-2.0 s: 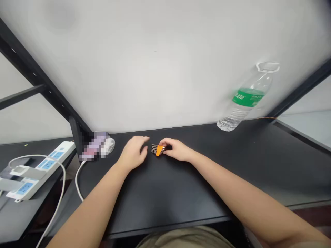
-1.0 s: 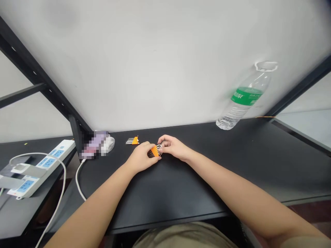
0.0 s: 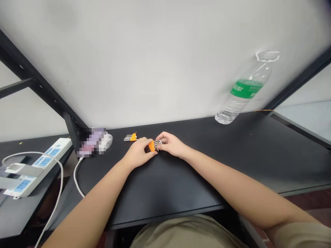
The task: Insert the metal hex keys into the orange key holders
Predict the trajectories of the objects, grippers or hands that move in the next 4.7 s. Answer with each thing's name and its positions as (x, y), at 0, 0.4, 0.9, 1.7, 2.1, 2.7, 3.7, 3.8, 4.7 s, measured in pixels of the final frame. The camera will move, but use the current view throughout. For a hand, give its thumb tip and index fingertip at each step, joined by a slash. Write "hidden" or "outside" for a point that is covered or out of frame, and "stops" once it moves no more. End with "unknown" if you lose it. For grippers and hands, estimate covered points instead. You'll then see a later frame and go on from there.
bunch of metal hex keys: (157, 144) (159, 142) (165, 141) (168, 141) (167, 148) (167, 146) (167, 146) (167, 145) (164, 143)
left hand: (157, 153)/(153, 149) (155, 153)/(149, 151) (152, 150)/(145, 151) stops
right hand: (157, 147)/(158, 142) (163, 144)/(162, 139) (170, 138)/(171, 139) (173, 132)/(175, 133) (171, 147)/(167, 146) (173, 148)/(169, 146) (176, 148)/(173, 147) (174, 147)/(172, 146) (164, 148)/(166, 152)

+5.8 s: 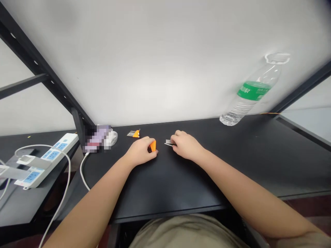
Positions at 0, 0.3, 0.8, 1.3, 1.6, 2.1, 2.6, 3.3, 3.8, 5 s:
largest metal hex key: hidden hidden hidden hidden hidden hidden hidden (174, 139) (166, 138) (159, 141)
smallest metal hex key: hidden hidden (162, 153) (171, 149) (171, 149) (171, 147) hidden hidden hidden hidden
right hand: (175, 145)/(175, 145) (180, 143)/(176, 142) (165, 153)/(164, 155) (180, 149)/(184, 152) (177, 148)/(173, 140) (178, 145)/(173, 141) (178, 144)/(173, 140) (183, 141)/(182, 140) (176, 137)/(170, 138) (182, 143)/(181, 143)

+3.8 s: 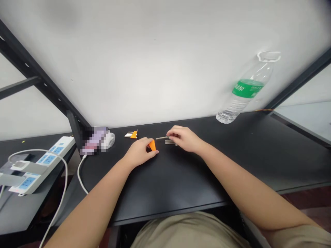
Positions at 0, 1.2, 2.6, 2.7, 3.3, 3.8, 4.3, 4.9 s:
largest metal hex key: (163, 138) (157, 142) hidden hidden hidden hidden hidden hidden
metal hex key: hidden (172, 140) (161, 142) (161, 142) (158, 145) hidden hidden hidden
metal hex key: hidden hidden hidden hidden hidden (169, 143) (170, 142) (162, 144)
right hand: (173, 137)/(168, 138) (179, 143)/(178, 142) (170, 140)/(166, 143) (170, 141)/(166, 144) (165, 148)/(160, 146) (177, 143)/(177, 145) (178, 143)/(177, 146) (172, 142)/(169, 145)

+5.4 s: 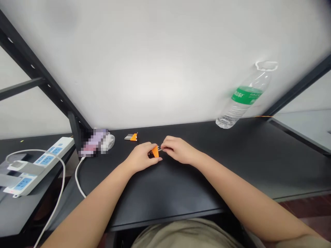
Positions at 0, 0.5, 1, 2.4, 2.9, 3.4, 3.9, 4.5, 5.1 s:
metal hex key: hidden (169, 148) (172, 148) (161, 153) hidden hidden hidden hidden hidden
metal hex key: hidden hidden (169, 150) hidden (170, 149) (164, 150) (162, 151) (162, 152) hidden
right hand: (166, 151)/(162, 154) (176, 149)/(176, 150) (180, 152)/(180, 151) (164, 153)/(161, 155) (178, 150)/(179, 152) (174, 152)/(172, 153) (170, 152)/(168, 155) (170, 152)/(167, 155) (165, 153)/(162, 157)

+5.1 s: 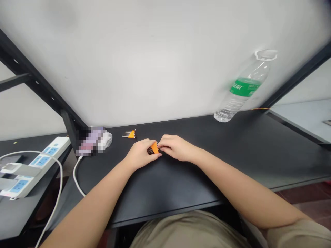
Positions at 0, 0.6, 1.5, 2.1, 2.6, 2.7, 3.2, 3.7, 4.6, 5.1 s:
orange hex key holder: (155, 148) (152, 145) (152, 145) (151, 144) (150, 142) (149, 141) (150, 142) stops
thin metal hex key: hidden (166, 146) (159, 146) (158, 147) (155, 146) hidden hidden hidden hidden hidden
left hand: (160, 154)/(155, 151) (158, 151)/(155, 144) (158, 151)/(155, 144) (157, 151)/(153, 146) (156, 149)/(153, 146) (155, 147)/(152, 145) (156, 148)/(154, 141) (155, 149)/(153, 142) stops
right hand: (163, 148)/(160, 152) (174, 145)/(174, 147) (167, 147)/(167, 151) (166, 145)/(164, 150) (156, 144)/(156, 145) (157, 143)/(156, 144) (167, 147)/(165, 146) (169, 153)/(169, 153) (167, 152)/(167, 153) (168, 150)/(168, 153)

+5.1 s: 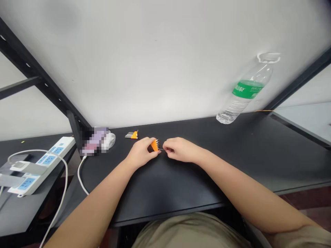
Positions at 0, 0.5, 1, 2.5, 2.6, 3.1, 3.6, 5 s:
orange hex key holder: (155, 145) (155, 145) (157, 146) (174, 134) stops
orange hex key holder: (134, 135) (134, 135) (134, 135) (151, 145) (151, 146) (156, 149) (156, 149) (159, 149)
left hand: (159, 152)/(158, 144) (160, 153)/(156, 150) (163, 154)/(162, 145) (154, 151)/(151, 142) (155, 150)/(152, 142) (159, 152)/(156, 146) (159, 154)/(156, 147) (163, 155)/(162, 149)
right hand: (171, 151)/(170, 154) (165, 146)/(164, 149) (159, 152)/(159, 138) (156, 151)/(151, 143) (156, 150)/(152, 143) (158, 145)/(158, 146) (160, 145)/(160, 147) (162, 144)/(159, 141)

